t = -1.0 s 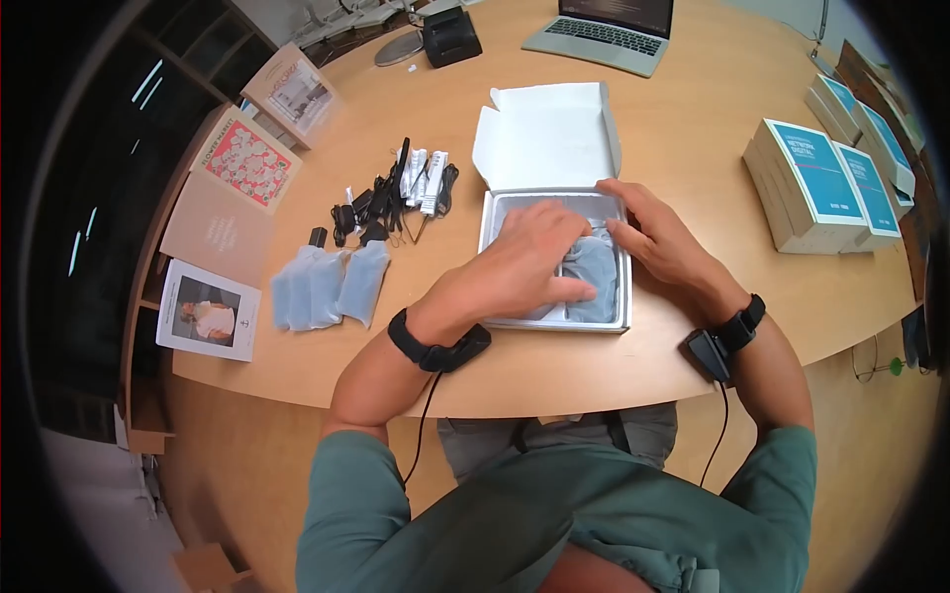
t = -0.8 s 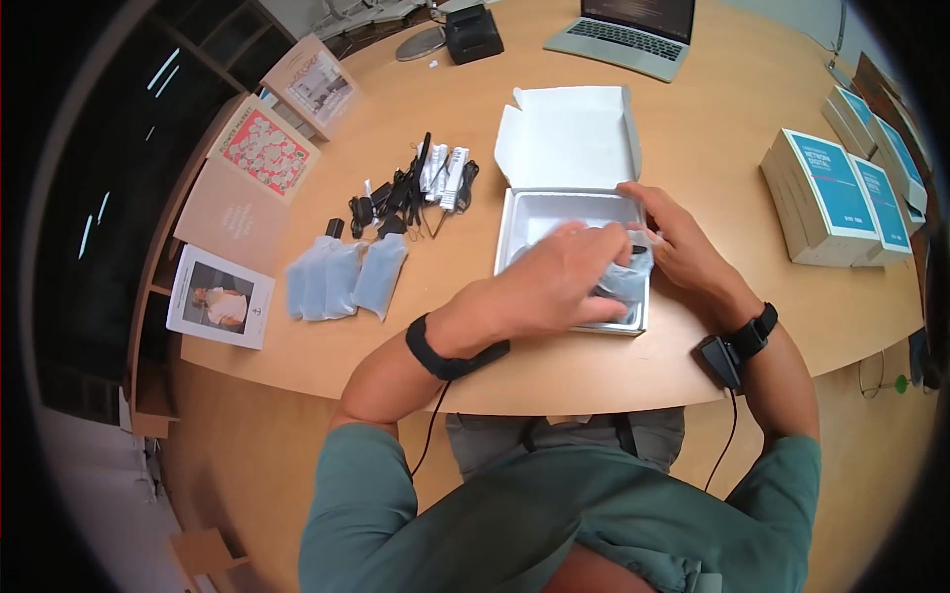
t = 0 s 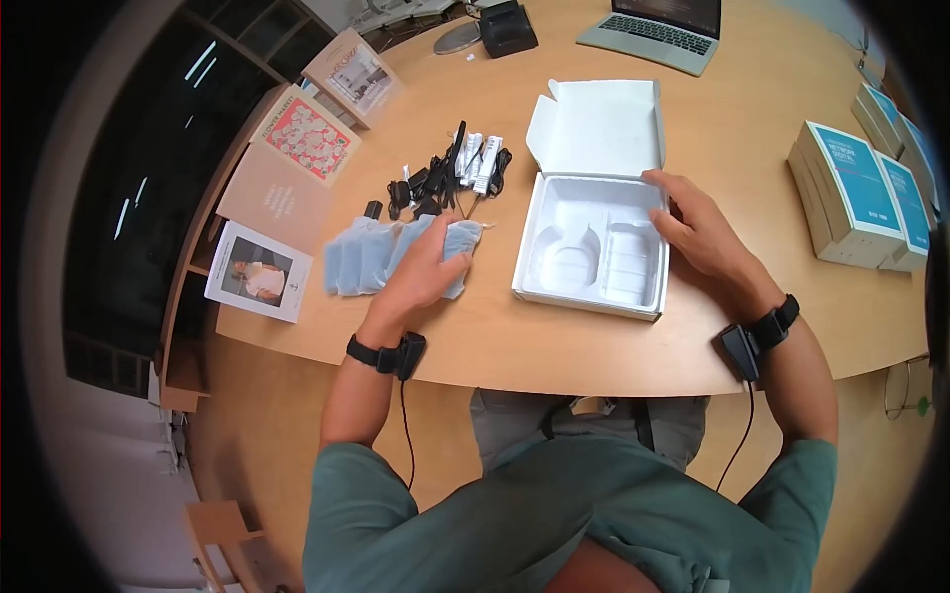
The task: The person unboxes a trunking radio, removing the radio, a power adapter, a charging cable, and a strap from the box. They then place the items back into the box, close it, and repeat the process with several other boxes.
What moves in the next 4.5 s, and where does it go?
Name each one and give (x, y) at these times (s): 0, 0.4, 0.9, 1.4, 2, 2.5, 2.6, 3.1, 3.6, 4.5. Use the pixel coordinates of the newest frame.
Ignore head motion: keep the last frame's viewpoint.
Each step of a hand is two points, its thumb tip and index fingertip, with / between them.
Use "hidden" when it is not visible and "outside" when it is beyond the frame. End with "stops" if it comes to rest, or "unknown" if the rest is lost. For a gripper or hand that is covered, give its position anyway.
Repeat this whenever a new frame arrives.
white and teal cardboard box: (592, 237) (592, 237) (602, 228) (608, 232) (607, 232) (609, 255) (611, 255) (602, 221) (652, 202) (619, 151)
radio in translucent plastic bag: (451, 255) (452, 248) (447, 241) (442, 233) stops
left hand: (468, 256)/(457, 220) (464, 239)/(453, 201) (524, 135)/(543, 133) (543, 187)/(539, 149) (539, 208)/(537, 169) (530, 228)/(529, 212) (538, 249)/(534, 230) (539, 178)/(568, 177) (601, 215)/(632, 186) (497, 146)/(517, 119)
right hand: (655, 213)/(648, 178) (658, 214)/(652, 168) (660, 209)/(675, 136) (666, 195)/(661, 139) (677, 215)/(657, 168) (671, 198)/(664, 190) (669, 198)/(665, 189) (671, 213)/(666, 149) (671, 220)/(671, 153) (671, 200)/(682, 139)

